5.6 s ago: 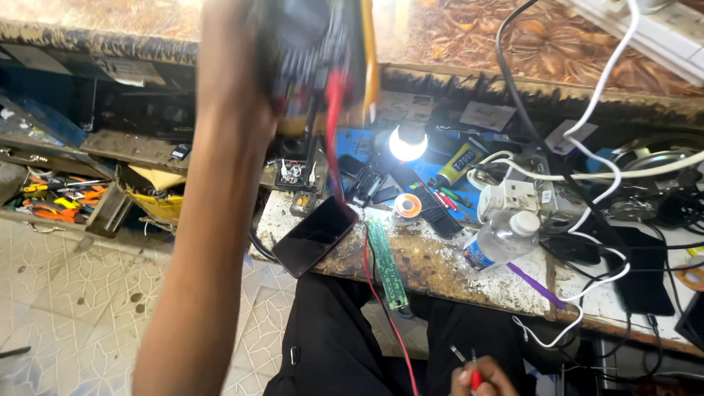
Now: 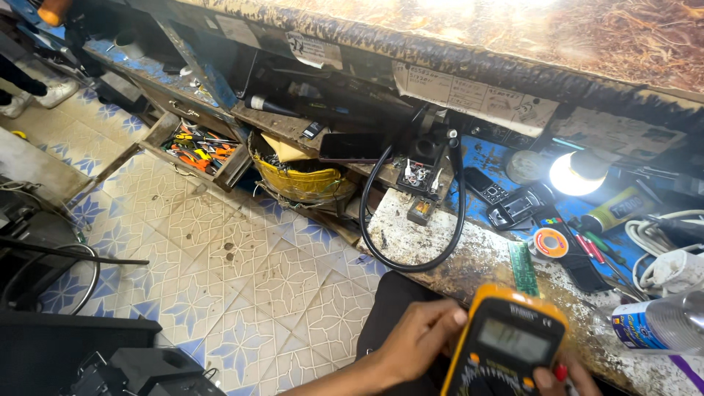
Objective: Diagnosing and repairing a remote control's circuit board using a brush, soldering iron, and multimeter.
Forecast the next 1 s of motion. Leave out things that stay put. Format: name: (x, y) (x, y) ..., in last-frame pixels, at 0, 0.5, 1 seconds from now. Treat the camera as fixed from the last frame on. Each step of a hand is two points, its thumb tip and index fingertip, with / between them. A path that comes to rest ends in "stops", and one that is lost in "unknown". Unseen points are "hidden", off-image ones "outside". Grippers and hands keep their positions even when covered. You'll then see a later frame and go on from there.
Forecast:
yellow digital multimeter: (506, 354) (481, 281) (478, 264)
red-tipped multimeter probe: hidden (541, 317) (536, 291)
left hand: (461, 309)/(462, 340) (454, 250)/(464, 260) (460, 228)/(454, 232)

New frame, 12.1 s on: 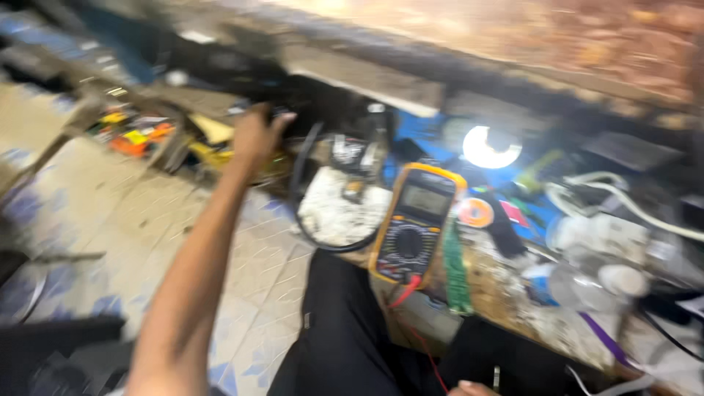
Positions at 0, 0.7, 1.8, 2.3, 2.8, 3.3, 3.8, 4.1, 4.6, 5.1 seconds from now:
red-tipped multimeter probe: hidden hidden (400, 331) (405, 338) (403, 342) (405, 341) (410, 335) (418, 342) (414, 327) (417, 328)
black-tipped multimeter probe: hidden hidden (475, 366) (477, 375) (477, 376) (480, 372) (505, 374) (520, 363) (538, 343) (531, 345)
left hand: (289, 119)/(276, 119) (317, 165)/(317, 160) (407, 330)/(423, 316) (411, 333)/(438, 330) (407, 337)/(433, 333) (410, 342)/(434, 333) (424, 332)/(439, 320) (440, 326)/(449, 313) (441, 318)/(453, 308) (443, 319)/(454, 307)

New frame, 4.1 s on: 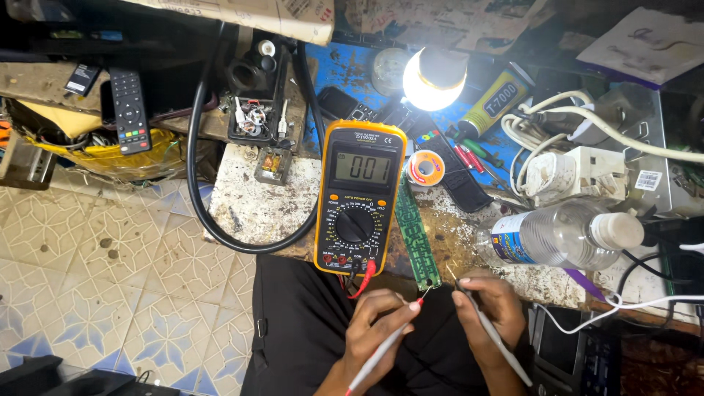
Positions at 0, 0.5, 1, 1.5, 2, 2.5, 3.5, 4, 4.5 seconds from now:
red-tipped multimeter probe: (383, 349) (375, 331) (379, 330) (388, 339) stops
black-tipped multimeter probe: (493, 334) (512, 316) (505, 320) (507, 316) (506, 315) (505, 313) (505, 313) (512, 306) (448, 252)
left hand: (405, 322)/(413, 305) (405, 312)/(415, 296) (406, 312)/(416, 293) (418, 318)/(427, 300) stops
right hand: (463, 294)/(468, 284) (461, 292)/(462, 285) (454, 293)/(454, 290) (454, 292)/(454, 288) (451, 289)/(452, 287) (452, 289)/(452, 289) (452, 290)/(450, 289) (455, 286)/(454, 280) (418, 230)/(411, 209)

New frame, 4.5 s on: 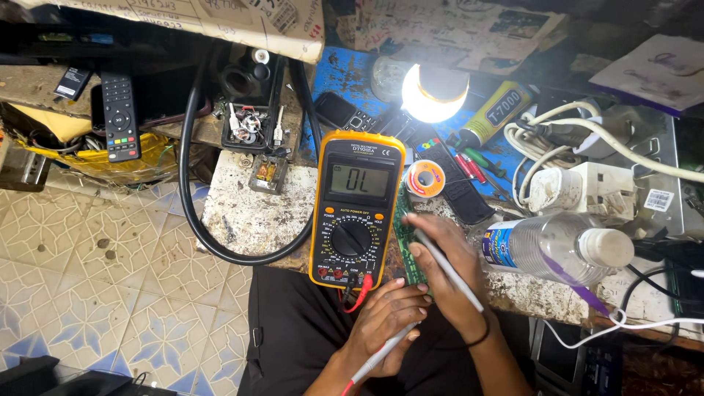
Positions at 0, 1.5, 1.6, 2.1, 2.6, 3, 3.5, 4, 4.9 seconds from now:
red-tipped multimeter probe: (383, 352) (368, 349) (369, 343) (368, 340) (367, 340) (368, 340) (367, 340) (367, 339) (368, 370)
black-tipped multimeter probe: (447, 267) (450, 245) (452, 243) (462, 246) (468, 227) stops
green circuit board: (409, 246) (410, 258) (410, 258) (411, 261) stops
left hand: (414, 332)/(426, 315) (398, 338)/(411, 322) (398, 332)/(410, 317) (398, 326)/(411, 311) (398, 326)/(410, 311) (398, 326)/(410, 311) (398, 326)/(411, 311) (396, 327)/(410, 310) (394, 364)/(413, 341)
right hand: (416, 243)/(409, 221) (426, 219)/(418, 192) (426, 218)/(418, 192) (425, 219)/(420, 207) stops

